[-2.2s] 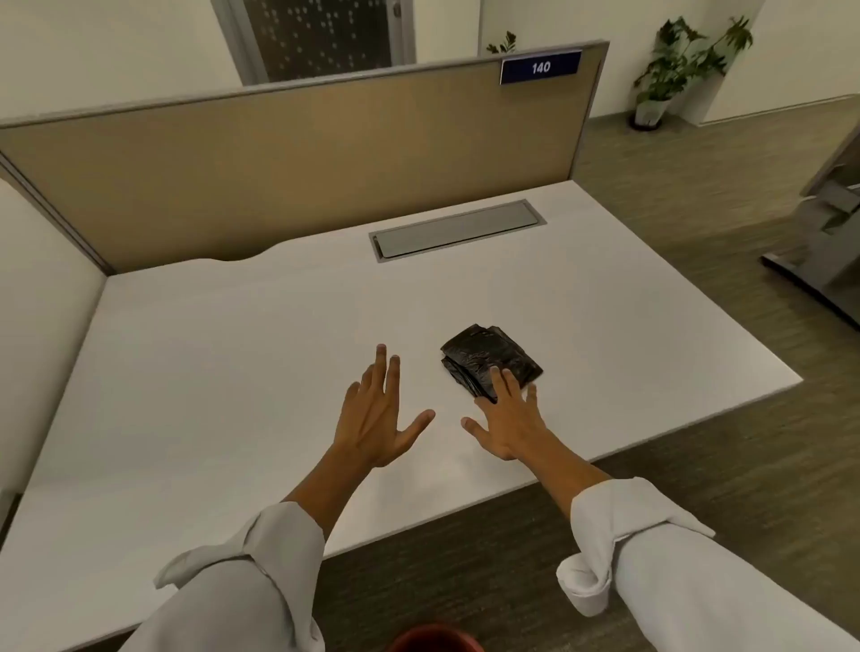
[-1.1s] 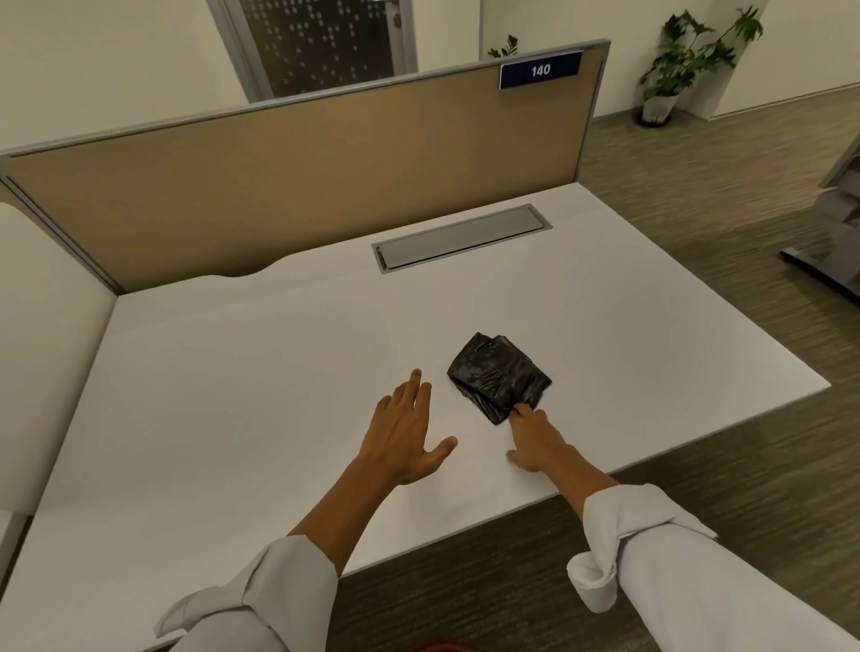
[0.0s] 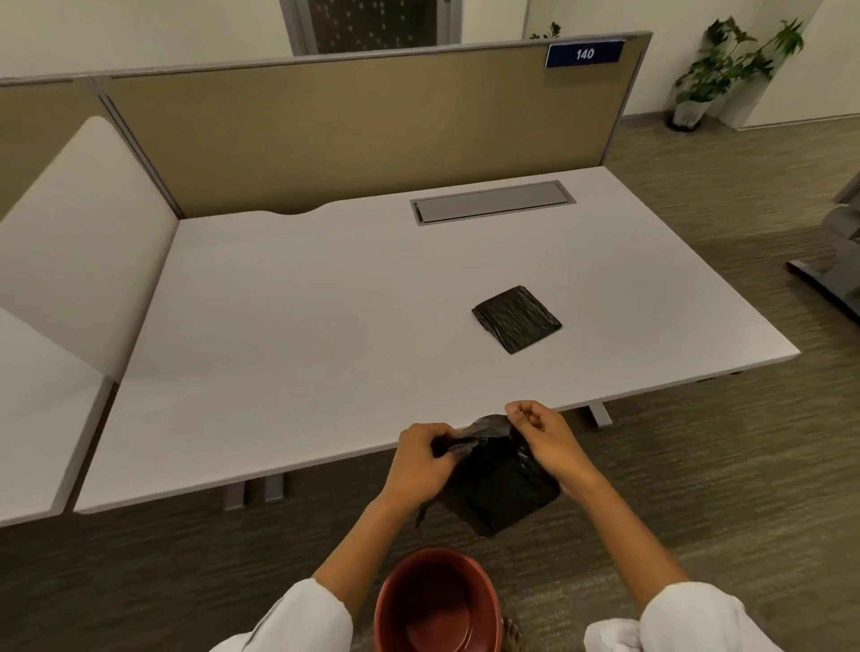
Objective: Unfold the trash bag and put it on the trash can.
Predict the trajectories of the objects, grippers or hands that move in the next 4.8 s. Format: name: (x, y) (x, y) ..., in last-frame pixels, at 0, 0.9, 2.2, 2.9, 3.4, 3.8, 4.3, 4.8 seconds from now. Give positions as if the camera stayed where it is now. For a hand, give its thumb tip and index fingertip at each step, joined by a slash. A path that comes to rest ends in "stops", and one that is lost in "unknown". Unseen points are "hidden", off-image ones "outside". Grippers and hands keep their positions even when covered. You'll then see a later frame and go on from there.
black trash bag: (492, 476) (440, 524) (487, 578) (443, 562) (418, 578) (429, 600) stops
left hand: (467, 446)/(468, 452) (439, 510)/(449, 497) (497, 601)/(461, 568) (377, 592)/(366, 598) (346, 603)/(347, 587) (367, 602)/(379, 575) (350, 586)/(364, 565) (365, 609)/(363, 581)
right hand: (507, 410)/(499, 412) (443, 499)/(446, 474) (471, 560)/(470, 545) (514, 562)/(494, 533) (484, 544)/(507, 570) (473, 596)/(479, 545) (490, 549)/(474, 532) (496, 555)/(490, 564)

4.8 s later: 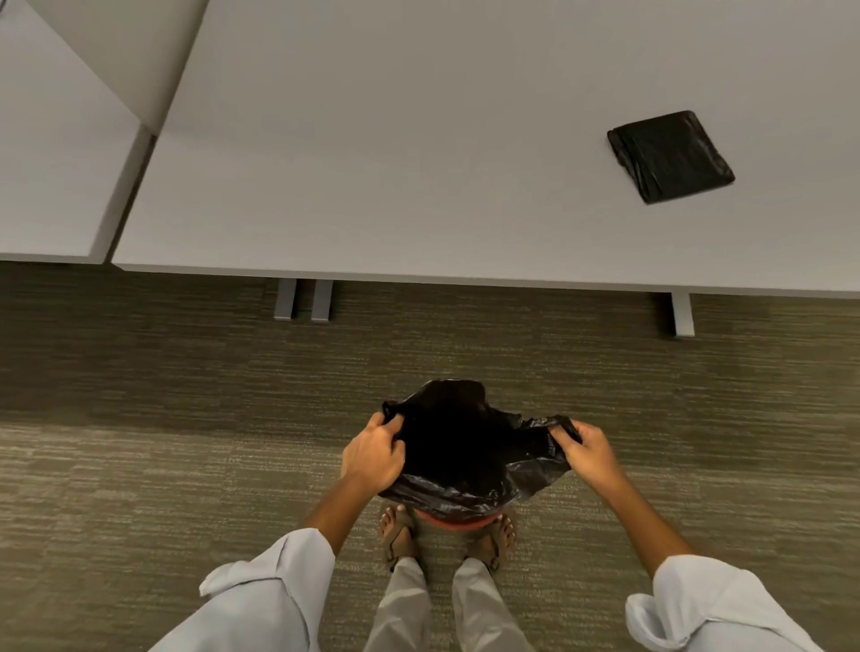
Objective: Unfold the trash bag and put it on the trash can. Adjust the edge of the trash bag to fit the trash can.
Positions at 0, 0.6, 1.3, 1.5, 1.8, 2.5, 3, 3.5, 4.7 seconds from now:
black trash bag: (465, 450) (462, 456) (465, 430) (462, 444) (458, 452) (458, 462) stops
left hand: (399, 437)/(400, 413) (402, 450)/(412, 411) (415, 424)/(417, 403) (411, 435)/(412, 414) (402, 462)/(409, 440) (389, 492)/(393, 487) (398, 504)/(396, 492) (400, 524)/(400, 510) (402, 511)/(398, 498)
right hand: (551, 428)/(541, 434) (546, 454)/(528, 456) (526, 432)/(521, 418) (528, 456)/(520, 443) (523, 498)/(515, 484) (520, 517)/(512, 508) (508, 520)/(509, 514) (505, 531)/(506, 525) (518, 508)/(508, 498)

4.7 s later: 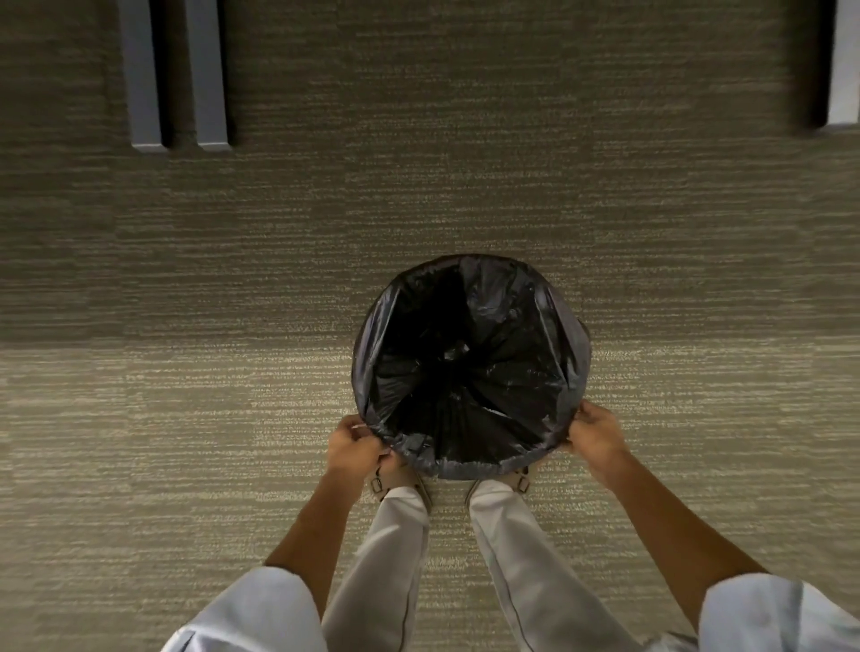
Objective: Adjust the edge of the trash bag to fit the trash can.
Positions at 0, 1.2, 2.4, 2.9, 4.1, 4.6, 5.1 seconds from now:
left hand: (382, 446)/(374, 426) (354, 378)/(366, 367) (353, 354)/(378, 365) (353, 351)/(392, 355) (338, 373)/(372, 375) (354, 386)/(360, 398) (345, 389)/(378, 389)
right hand: (569, 426)/(552, 412) (579, 339)/(555, 338) (586, 327)/(573, 353) (592, 318)/(563, 347) (593, 320)/(551, 340) (601, 338)/(568, 357) (604, 341)/(562, 357)

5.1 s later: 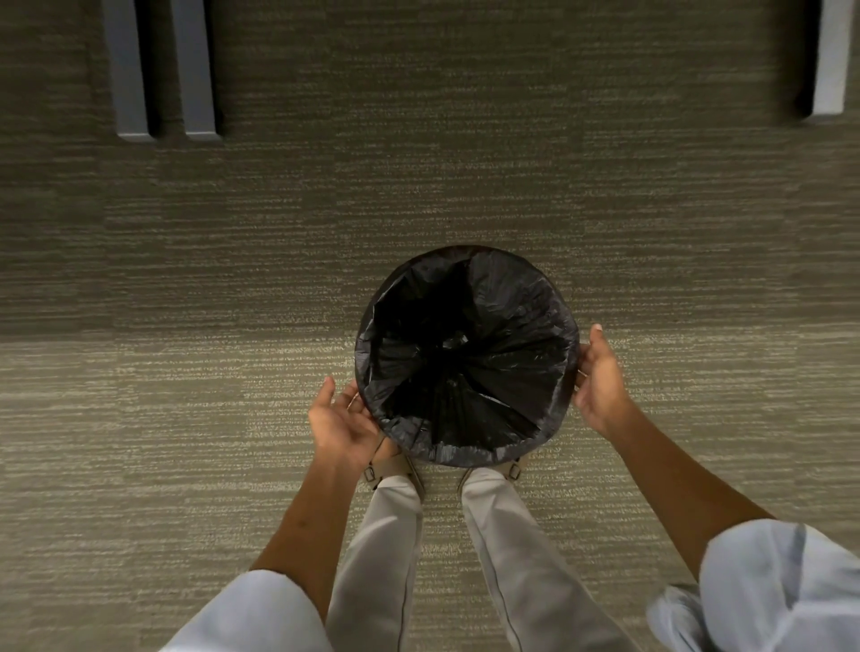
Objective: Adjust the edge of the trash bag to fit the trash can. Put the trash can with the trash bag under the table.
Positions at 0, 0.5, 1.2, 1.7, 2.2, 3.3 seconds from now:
black trash bag: (466, 356) (463, 358) (463, 357) (480, 355) (574, 317) (859, 124)
red round trash can: (466, 358) (466, 358) (463, 358) (479, 356) (575, 318) (832, 139)
left hand: (336, 378)/(369, 377) (346, 385)/(373, 390) (349, 398)/(376, 396) (356, 389)/(382, 390) (430, 304)/(455, 316) (422, 202)/(428, 222)
right hand: (592, 328)/(551, 345) (567, 402)/(558, 382) (555, 391)/(558, 378) (568, 403)/(571, 393) (655, 390)/(663, 382) (809, 212)/(784, 223)

